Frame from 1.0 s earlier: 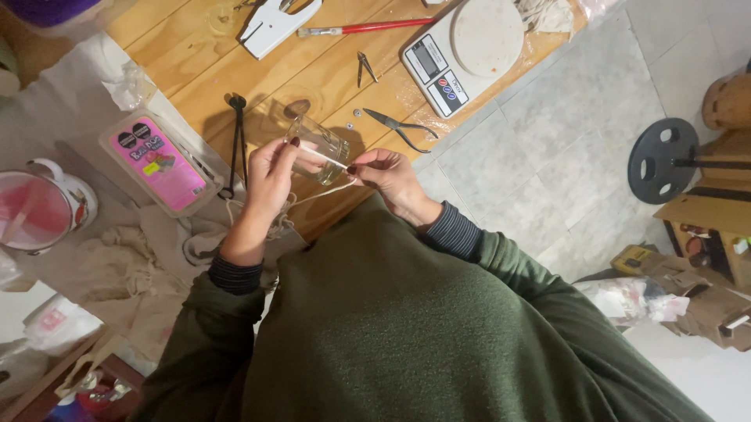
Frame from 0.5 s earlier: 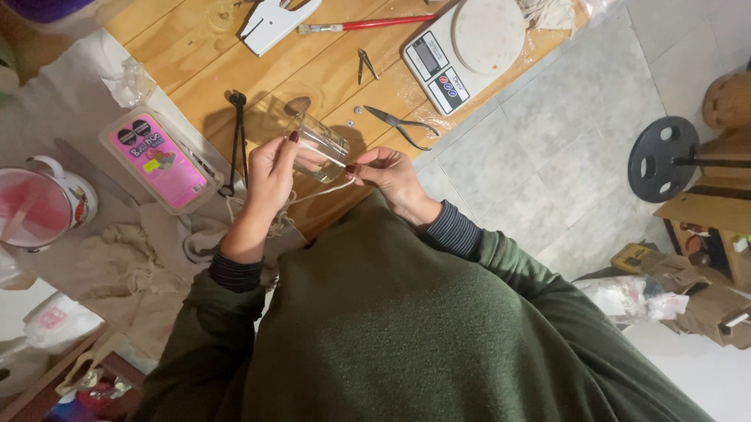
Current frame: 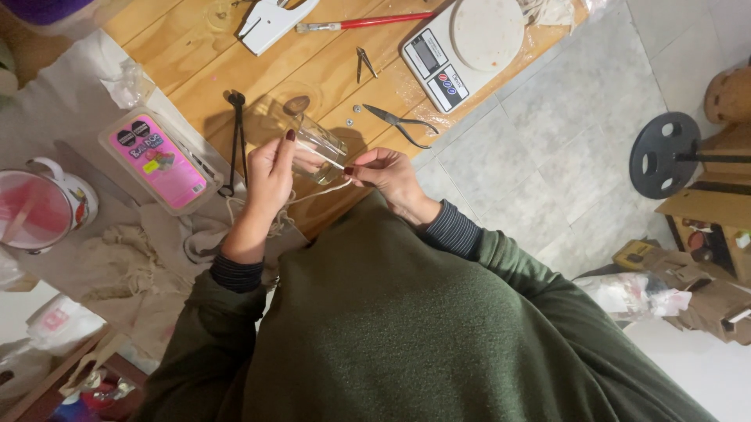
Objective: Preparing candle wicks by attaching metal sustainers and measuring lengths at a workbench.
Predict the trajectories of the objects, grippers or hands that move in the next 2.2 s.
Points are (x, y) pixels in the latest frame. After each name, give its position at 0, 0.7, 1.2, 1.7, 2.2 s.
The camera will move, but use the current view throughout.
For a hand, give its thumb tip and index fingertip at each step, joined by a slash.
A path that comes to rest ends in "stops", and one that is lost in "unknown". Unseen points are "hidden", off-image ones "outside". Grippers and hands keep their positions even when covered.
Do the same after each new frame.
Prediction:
clear glass jar: (315, 149) (297, 112) (299, 77) (310, 85) (310, 85)
white wick string: (341, 168) (351, 154) (346, 149) (333, 152) (306, 173)
left hand: (290, 134)/(311, 148) (302, 123)/(308, 116) (307, 111)/(313, 104) (333, 174)/(334, 157) (311, 186)/(310, 175)
right hand: (356, 169)/(358, 165) (365, 158)/(364, 150) (361, 153)/(358, 146) (353, 161)/(348, 153) (348, 170)/(344, 163)

